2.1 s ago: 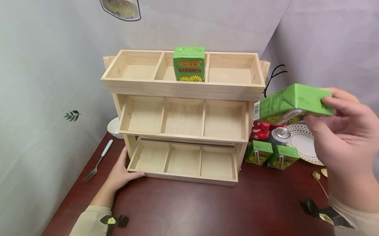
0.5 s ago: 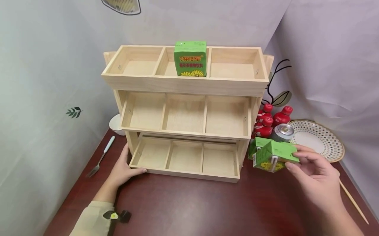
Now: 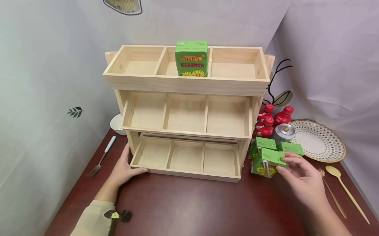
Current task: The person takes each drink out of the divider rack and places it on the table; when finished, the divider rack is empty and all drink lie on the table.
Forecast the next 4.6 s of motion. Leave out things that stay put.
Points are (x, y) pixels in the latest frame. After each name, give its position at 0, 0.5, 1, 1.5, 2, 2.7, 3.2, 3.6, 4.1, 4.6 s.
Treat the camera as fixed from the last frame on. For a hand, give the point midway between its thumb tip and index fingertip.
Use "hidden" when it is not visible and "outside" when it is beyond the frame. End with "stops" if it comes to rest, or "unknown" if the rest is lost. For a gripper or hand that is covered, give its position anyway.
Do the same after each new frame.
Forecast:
right hand: (282, 167) (276, 170) (277, 172) (276, 170) (277, 170) (283, 162) (290, 145) (290, 125) (282, 111) (285, 77)

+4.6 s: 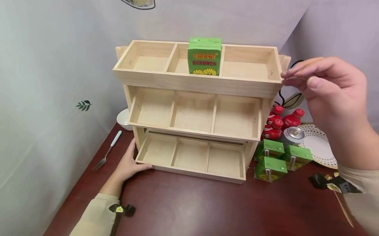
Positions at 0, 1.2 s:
right hand: (303, 80) (215, 45)

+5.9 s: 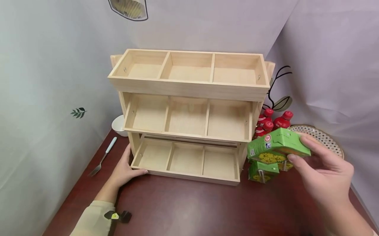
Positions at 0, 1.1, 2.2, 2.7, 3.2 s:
green chrysanthemum tea carton: (277, 147) (306, 175) (289, 179) stops
right hand: (299, 150) (327, 179) (303, 180) stops

